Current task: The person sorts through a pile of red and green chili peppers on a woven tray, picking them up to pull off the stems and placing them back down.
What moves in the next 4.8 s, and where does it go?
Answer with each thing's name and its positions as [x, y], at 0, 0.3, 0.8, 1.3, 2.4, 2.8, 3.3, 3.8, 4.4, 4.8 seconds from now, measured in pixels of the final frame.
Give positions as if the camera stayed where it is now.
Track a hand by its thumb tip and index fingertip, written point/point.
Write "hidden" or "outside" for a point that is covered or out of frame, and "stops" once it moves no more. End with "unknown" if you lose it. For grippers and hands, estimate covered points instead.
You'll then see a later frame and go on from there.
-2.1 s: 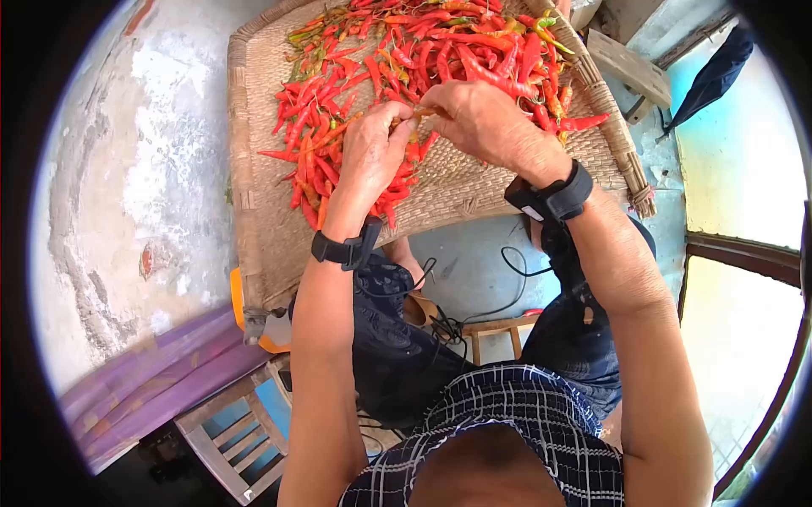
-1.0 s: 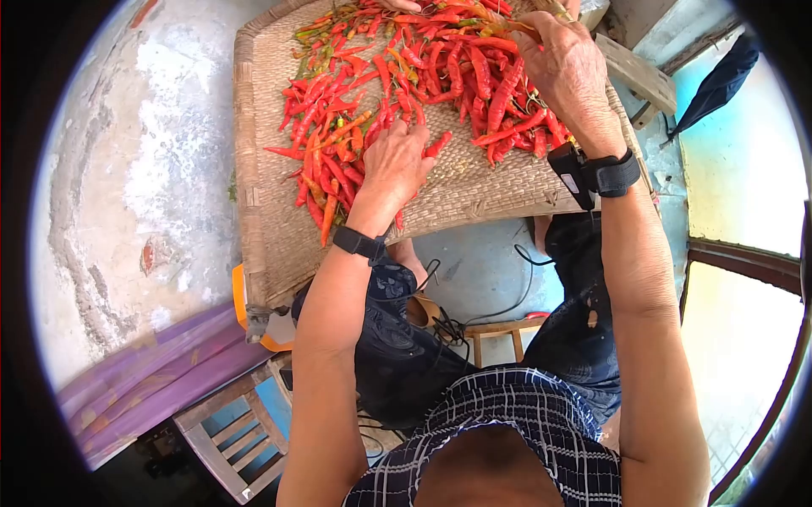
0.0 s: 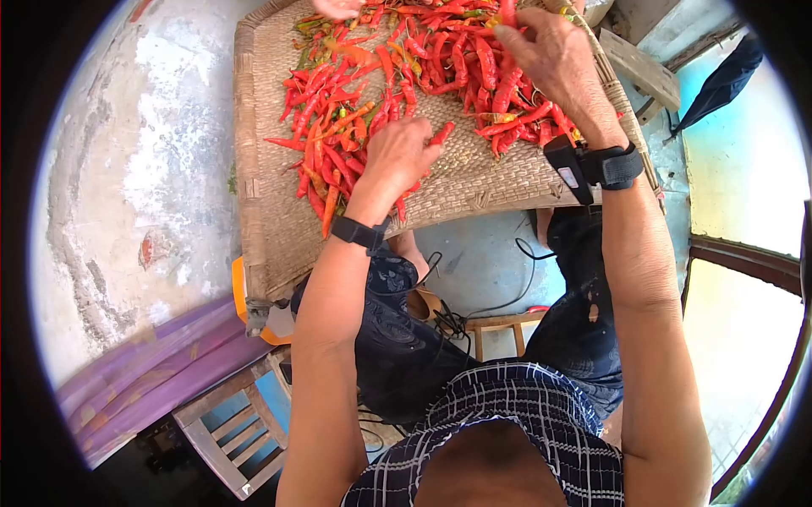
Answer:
small red chili pepper: [441, 133] [437, 117] hidden hidden hidden hidden hidden hidden hidden hidden
yellow-green chili pepper: hidden hidden hidden hidden hidden hidden hidden [371, 99] [410, 101] [479, 42]
red chili pepper: hidden hidden hidden [423, 100] [404, 99] hidden hidden hidden hidden hidden
left hand: [436, 144]/[422, 137] [432, 130]/[423, 131] [403, 114]/[389, 81] [404, 133]/[402, 115] [395, 102]/[397, 97] [405, 115]/[402, 107] [421, 135]/[422, 126] [352, 84]/[354, 81] [398, 96]/[403, 93] [369, 79]/[384, 70]
right hand: [503, 31]/[512, 22] [468, 62]/[480, 59] [481, 45]/[486, 37] [456, 83]/[455, 70] [415, 126]/[408, 101] [453, 46]/[458, 27] [446, 149]/[450, 141] [441, 118]/[452, 115] [414, 115]/[414, 97] [459, 40]/[462, 12]

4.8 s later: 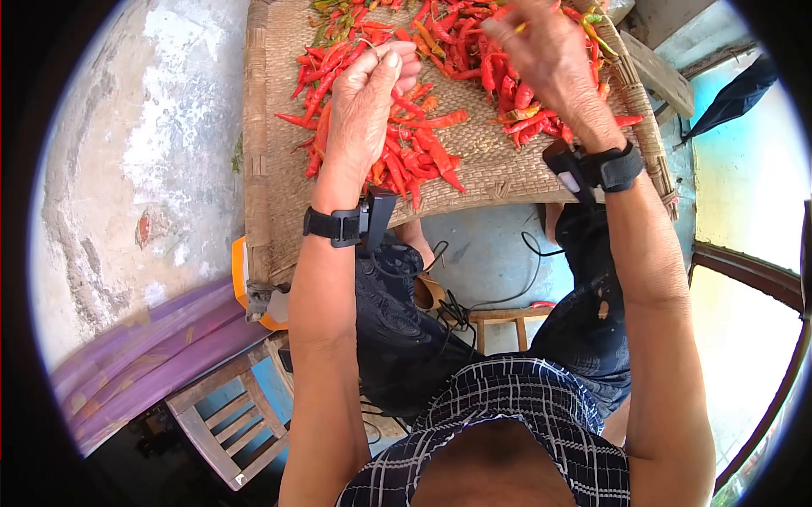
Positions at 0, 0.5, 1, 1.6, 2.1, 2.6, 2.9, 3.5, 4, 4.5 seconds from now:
orange-red chili pepper: hidden hidden hidden hidden hidden hidden hidden [420, 79] [466, 54] hidden
left hand: [398, 55]/[412, 48] [421, 72]/[415, 56] [404, 103]/[394, 98] [414, 85]/[407, 71] [415, 113]/[406, 104] [403, 58]/[410, 55] [415, 112]/[408, 98] [413, 92]/[407, 76] [410, 85]/[403, 74] [415, 68]/[414, 60]
right hand: [497, 24]/outside [487, 34]/[490, 18] [460, 62]/[464, 54] [483, 35]/[486, 25] [465, 67]/[466, 62] [432, 93]/[444, 82] [500, 6]/outside [440, 71]/[453, 70] [469, 31]/[473, 27] [461, 62]/[454, 51]

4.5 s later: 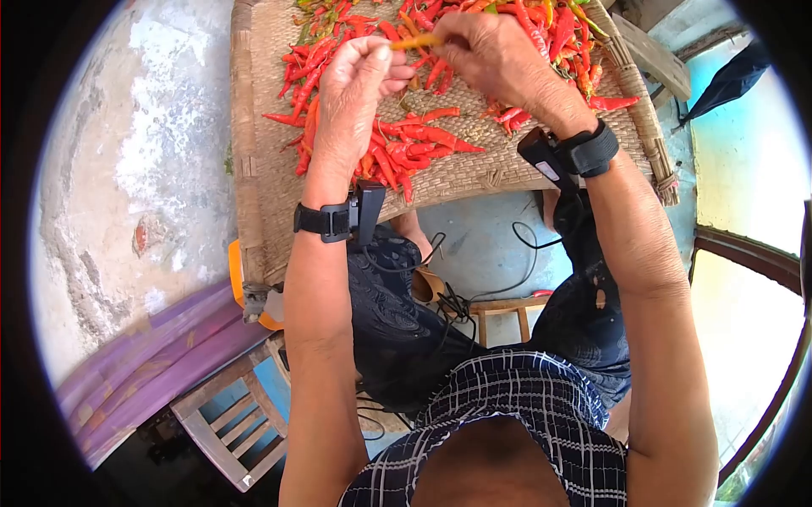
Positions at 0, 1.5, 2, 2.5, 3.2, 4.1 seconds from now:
bunch of red chili peppers: hidden hidden [377, 55] [389, 51] [362, 32] [401, 47]
left hand: [396, 58]/[395, 50] [413, 131]/[425, 105] [384, 74]/[384, 68] [399, 74]/[404, 64] [380, 54]/[394, 53] [403, 65]/[410, 73]
right hand: [443, 49]/[436, 39] outside [446, 48]/[450, 40] [410, 71]/[419, 70] [431, 70]/[428, 63] [417, 45]/[432, 36]

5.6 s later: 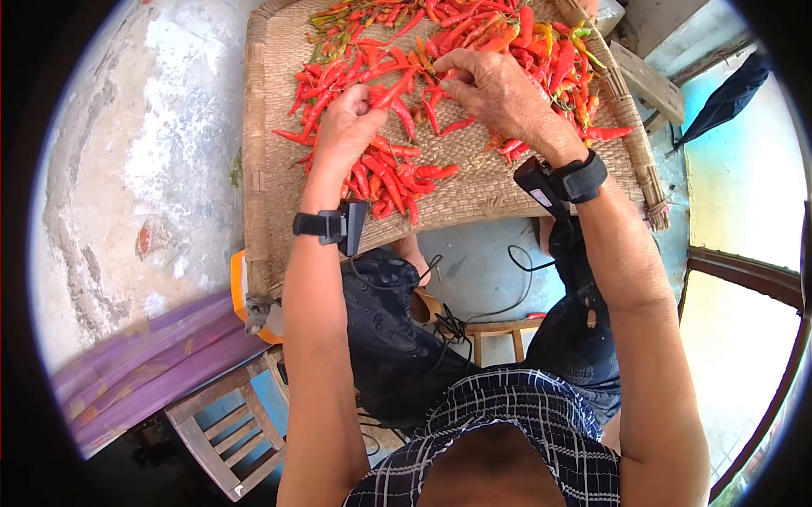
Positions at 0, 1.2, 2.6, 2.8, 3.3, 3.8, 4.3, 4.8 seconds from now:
slender red chili pepper: hidden [331, 68] [330, 66] [324, 78] [444, 55] hidden hidden hidden
red chili pepper: hidden hidden [422, 112] [462, 43] hidden hidden hidden hidden
plump red chili pepper: hidden hidden hidden [443, 132] [443, 132] [446, 134] [431, 101] [409, 99]
left hand: [387, 114]/[383, 96] [358, 89]/[358, 91] [360, 71]/[387, 76] [363, 82]/[372, 88] [448, 120]/[443, 111] [428, 136]/[430, 115] [432, 104]/[430, 96] [409, 103]/[409, 95]
right hand: [446, 86]/[442, 68] [440, 77]/[453, 83] [424, 127]/[425, 116] [452, 64]/[460, 62] [437, 77]/[450, 77] [469, 49]/[476, 29] [457, 102]/[446, 88] [494, 46]/[496, 17]

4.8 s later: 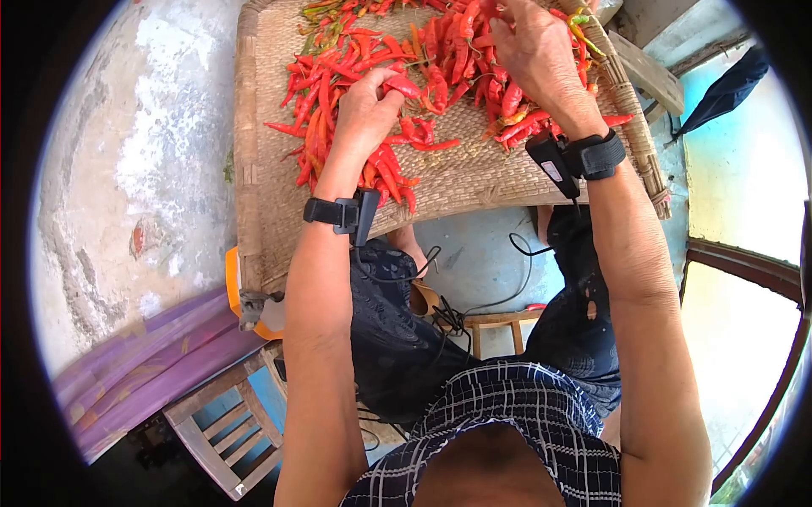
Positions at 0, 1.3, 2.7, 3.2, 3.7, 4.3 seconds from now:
plump red chili pepper: [402, 86] [394, 71] [426, 75] hidden hidden hidden
left hand: [403, 91]/[403, 83] [393, 71]/[403, 69] [415, 104]/[410, 104] [431, 110]/[426, 105] [421, 146]/[421, 126] [374, 117]/[377, 101]
right hand: [490, 31]/[492, 2] [454, 52]/[454, 37] [440, 74]/[442, 62] [454, 53]/[452, 32] [445, 91]/[436, 70] [452, 59]/[454, 48]

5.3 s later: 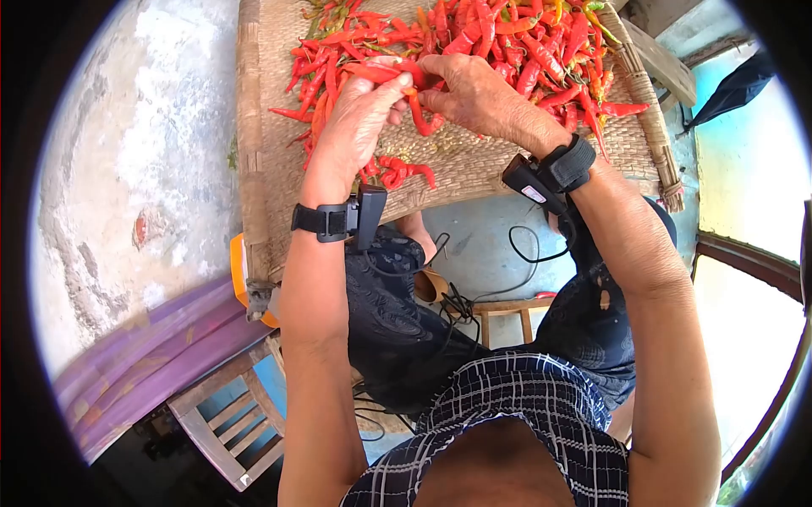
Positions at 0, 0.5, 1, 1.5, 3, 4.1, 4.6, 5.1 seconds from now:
long red chili pepper: [378, 74] [370, 75] [373, 67] [421, 42] hidden hidden hidden hidden
left hand: [404, 72]/[410, 75] [393, 68]/[396, 71] [412, 71]/[412, 62] [424, 72]/[424, 59] [431, 82]/[435, 60] [365, 106]/[334, 76] [369, 134]/[386, 114] [392, 119]/[405, 95]
right hand: [421, 94]/[420, 74] [468, 17]/outside [453, 63]/[451, 45] [445, 75]/[448, 54] [441, 82]/[439, 64] [457, 52]/[453, 35] [452, 69]/[450, 58] [428, 102]/[406, 75]

